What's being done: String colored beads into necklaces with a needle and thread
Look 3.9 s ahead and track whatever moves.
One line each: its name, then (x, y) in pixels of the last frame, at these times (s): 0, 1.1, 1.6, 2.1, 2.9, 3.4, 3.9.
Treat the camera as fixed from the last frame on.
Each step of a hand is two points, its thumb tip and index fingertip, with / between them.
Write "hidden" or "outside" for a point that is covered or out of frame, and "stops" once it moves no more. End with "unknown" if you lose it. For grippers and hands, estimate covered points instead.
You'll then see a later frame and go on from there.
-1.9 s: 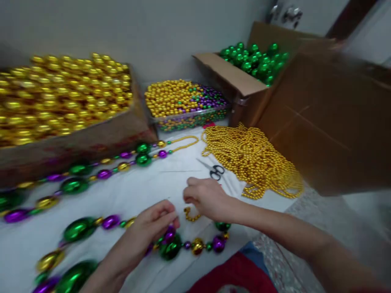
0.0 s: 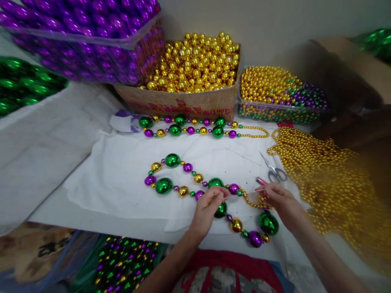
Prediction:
green, purple and gold bead necklace: (211, 194) (210, 198) (208, 203) (212, 191) (212, 194) (217, 196) (210, 204)
left hand: (224, 193)/(225, 200) (245, 225)/(244, 225) (237, 224)/(233, 230) (225, 220)/(225, 226) (225, 201)/(220, 211) (231, 206)/(227, 217) (231, 163)/(232, 174)

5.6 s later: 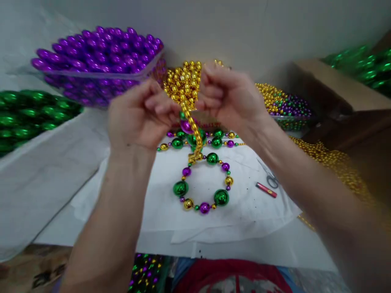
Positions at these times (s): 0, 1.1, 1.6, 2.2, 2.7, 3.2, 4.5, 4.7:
green, purple and gold bead necklace: (200, 163) (204, 183) (208, 189) (208, 188) (207, 186) (215, 205) (215, 197) (208, 207)
left hand: (148, 82)/(144, 84) (219, 193)/(216, 203) (223, 204)/(222, 215) (219, 202)/(217, 213) (224, 209)/(223, 222) (252, 200)/(241, 213) (254, 230)/(239, 238) (258, 215)/(246, 228)
right hand: (204, 53)/(210, 69) (223, 204)/(228, 214) (233, 235)/(236, 241) (238, 227)/(229, 232) (236, 227)/(228, 235) (251, 209)/(252, 222) (240, 235)/(246, 239) (231, 246)/(237, 237)

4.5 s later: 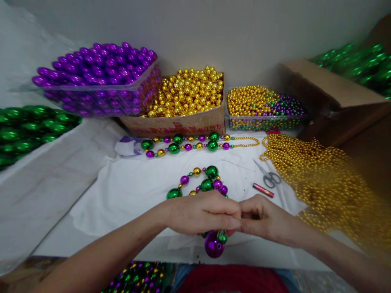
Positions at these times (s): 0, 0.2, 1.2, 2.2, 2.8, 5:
green, purple and gold bead necklace: (205, 199) (198, 210) (198, 232) (210, 231) (211, 217) (159, 184)
left hand: (241, 230)/(227, 239) (244, 215)/(234, 229) (260, 184)/(233, 212) (258, 160)/(236, 181) (225, 142)/(219, 153) unknown
right hand: (229, 237)/(237, 241) (221, 248)/(229, 239) (233, 186)/(221, 189) (235, 189)/(234, 189) (231, 174)/(236, 184) (175, 179)/(167, 177)

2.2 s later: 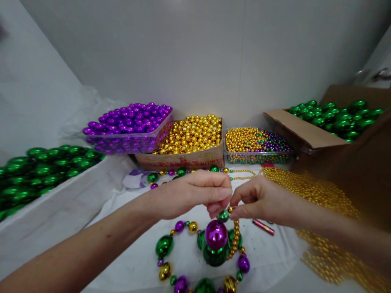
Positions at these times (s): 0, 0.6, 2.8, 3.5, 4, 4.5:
green, purple and gold bead necklace: (208, 248) (210, 246) (175, 213) (187, 220) (195, 225) (206, 244)
left hand: (235, 195)/(224, 209) (221, 181)/(216, 189) unknown
right hand: (228, 218)/(228, 219) (227, 206)/(231, 216) (186, 208)/(180, 207) unknown

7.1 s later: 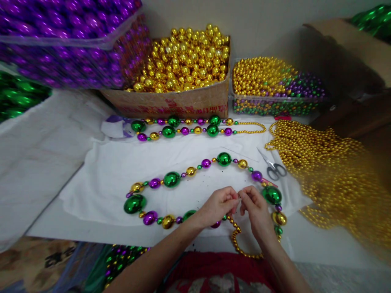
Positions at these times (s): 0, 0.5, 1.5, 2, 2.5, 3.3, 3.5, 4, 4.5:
left hand: (240, 202)/(238, 203) (242, 201)/(238, 204) (230, 204)/(233, 192) (233, 208)/(231, 203) (240, 213)/(237, 208) (237, 194)/(232, 198) (237, 195)/(232, 198) (237, 199)/(235, 199) (245, 214)/(241, 212)
right hand: (241, 192)/(242, 198) (242, 190)/(243, 196) (235, 205)/(232, 204) (236, 206)/(235, 209) (240, 207)/(237, 209) (238, 211)/(237, 212) (238, 214)/(232, 210) (241, 216)/(238, 217) (244, 210)/(242, 209)

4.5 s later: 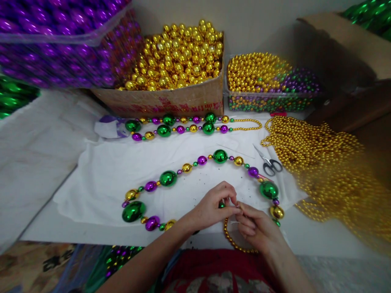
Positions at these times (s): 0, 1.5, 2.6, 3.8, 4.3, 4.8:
left hand: (240, 211)/(237, 209) (235, 195)/(229, 200) (235, 190)/(227, 190) (230, 183)/(229, 188) (232, 186)/(230, 191) (231, 187)/(229, 194)
right hand: (239, 207)/(238, 206) (232, 195)/(233, 201) (233, 200)/(231, 207) (233, 186)/(230, 185) (231, 190)/(231, 191) (246, 194)/(246, 195)

